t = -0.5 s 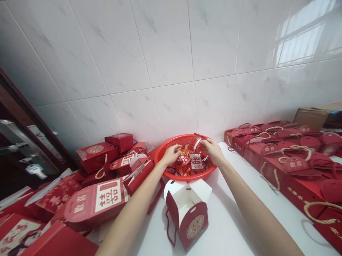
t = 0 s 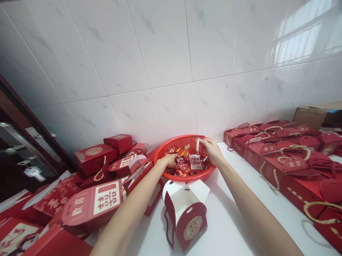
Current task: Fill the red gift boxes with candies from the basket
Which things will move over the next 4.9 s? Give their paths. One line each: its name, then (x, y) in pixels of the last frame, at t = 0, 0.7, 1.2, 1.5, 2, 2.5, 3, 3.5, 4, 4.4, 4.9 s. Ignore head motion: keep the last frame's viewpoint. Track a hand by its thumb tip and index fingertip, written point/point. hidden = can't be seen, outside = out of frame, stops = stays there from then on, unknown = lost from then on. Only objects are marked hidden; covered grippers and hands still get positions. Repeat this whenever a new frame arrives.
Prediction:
red gift box with round gold emblem and red cord handles: (186, 216) (186, 216) (186, 216) (186, 216) (186, 216) (186, 216) (186, 216) (186, 216) (192, 226) (196, 231) (196, 232)
bunch of red snack packets: (196, 145) (195, 147) (198, 145) (198, 145) (198, 145) (193, 146) (190, 148) (185, 170) (181, 193) (192, 223) (192, 223)
left hand: (175, 169)/(179, 159) (185, 166)/(185, 164) (182, 149)/(183, 150) (186, 160)/(188, 156) (184, 181)/(184, 173) (188, 146)/(189, 148) (189, 156)/(191, 155) (171, 190)/(165, 198) (157, 223)/(170, 206) (160, 229)/(178, 201) (164, 230)/(183, 204)
right hand: (199, 140)/(201, 144) (194, 146)/(195, 145) (197, 141)/(198, 142) (198, 141)/(198, 142) (197, 141)/(197, 142) (196, 140)/(196, 141) (190, 144)/(188, 142) (182, 167)/(192, 170) (175, 189)/(187, 189) (182, 194)/(180, 193) (192, 243)/(190, 245)

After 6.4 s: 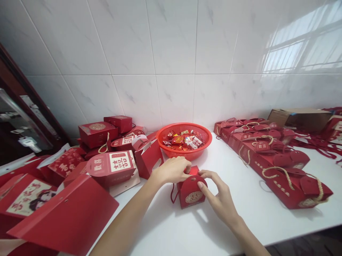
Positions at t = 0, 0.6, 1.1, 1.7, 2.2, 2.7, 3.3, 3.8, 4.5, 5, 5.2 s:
red gift box with round gold emblem and red cord handles: (191, 189) (196, 185) (199, 181) (200, 179) (205, 177) (198, 182) outside (326, 175) hidden hidden hidden
left hand: (194, 175)/(185, 176) (199, 179)/(192, 174) (200, 174)/(197, 164) (202, 173)/(199, 163) (204, 153)/(204, 144) (212, 169)/(212, 140) outside outside outside unknown
right hand: (201, 181)/(200, 179) (209, 171)/(203, 167) (219, 164)/(218, 159) (211, 171)/(211, 175) (220, 152)/(220, 147) (206, 151)/(204, 145) outside (322, 149)/(328, 148) (273, 155)/(270, 154) (223, 173)/(221, 173) (213, 174)/(210, 175)

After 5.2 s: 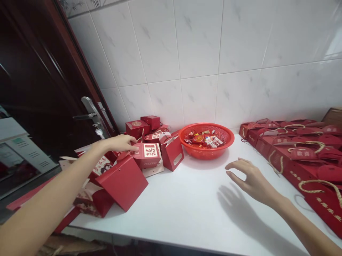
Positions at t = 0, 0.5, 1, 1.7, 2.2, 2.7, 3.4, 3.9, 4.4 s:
pinkish-red gift box with cream double-happiness label: (146, 155) (165, 145) (220, 174) (212, 173) (202, 170) (201, 172) (211, 169) (208, 163) (208, 163)
left hand: (138, 149)/(138, 147) (167, 127)/(172, 121) (218, 173)/(213, 181) (216, 176)/(218, 168) (204, 184)/(214, 169) (203, 191)/(205, 156) (214, 188)/(210, 160) (204, 136)/(205, 143) (203, 154)/(208, 146)
right hand: (228, 171)/(226, 172) (212, 159)/(209, 153) (218, 151)/(216, 148) (222, 161)/(216, 150) (217, 165)/(213, 163) (216, 168)/(208, 156) (214, 144)/(210, 131) (198, 128)/(199, 125) (213, 153)/(205, 137)

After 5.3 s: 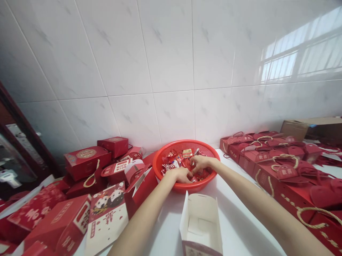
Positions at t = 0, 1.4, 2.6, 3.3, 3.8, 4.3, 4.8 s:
handful of candies with red and white patterned packets: hidden (181, 154) hidden (189, 154) (188, 154) (187, 154) (185, 150)
left hand: (189, 186)/(189, 186) (181, 145)/(185, 151) (186, 151)/(187, 146) (191, 154)/(192, 149) (183, 149)/(186, 144) (191, 161)/(189, 151) (184, 150)/(182, 144)
right hand: (194, 176)/(191, 168) (196, 152)/(199, 150) (195, 152)/(197, 152) (191, 149)/(191, 150) (191, 148)/(191, 148) stops

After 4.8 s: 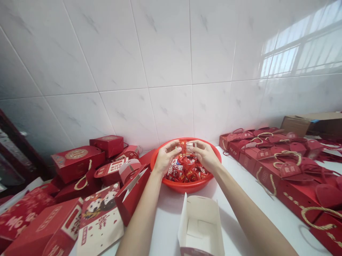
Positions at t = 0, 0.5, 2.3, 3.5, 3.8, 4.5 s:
handful of candies with red and white patterned packets: (183, 149) (178, 146) hidden (167, 151) (168, 151) (184, 151)
right hand: (189, 147)/(188, 145) (188, 153)/(178, 146) (182, 162)/(181, 156) (205, 162)/(202, 158) (207, 166)/(202, 162) (192, 143)/(194, 149)

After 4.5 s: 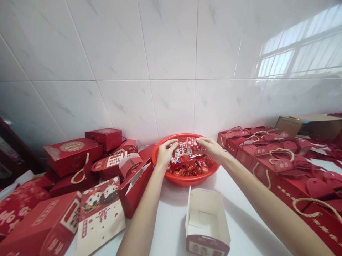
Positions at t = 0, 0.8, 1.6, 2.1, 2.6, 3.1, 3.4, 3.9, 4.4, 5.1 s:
handful of candies with red and white patterned packets: (185, 146) (221, 190) (201, 212) (201, 222) stops
small red wrapped candy: hidden hidden hidden hidden hidden hidden hidden (199, 163) (196, 152) hidden
left hand: (180, 143)/(178, 141) (217, 188)/(224, 186) (190, 187)/(195, 190) (183, 178)/(187, 179) (179, 175)/(183, 176) (177, 171)/(182, 169) (176, 170)/(181, 164) (180, 171)/(183, 163) (180, 171)/(185, 163) (191, 197)/(193, 202)
right hand: (195, 138)/(196, 144) (220, 173)/(219, 174) (199, 196)/(200, 203) (206, 178)/(203, 182) (206, 164)/(201, 164) (204, 163)/(200, 164) (204, 159)/(197, 159) (206, 171)/(203, 172) (194, 155)/(197, 153) (209, 211)/(203, 204)

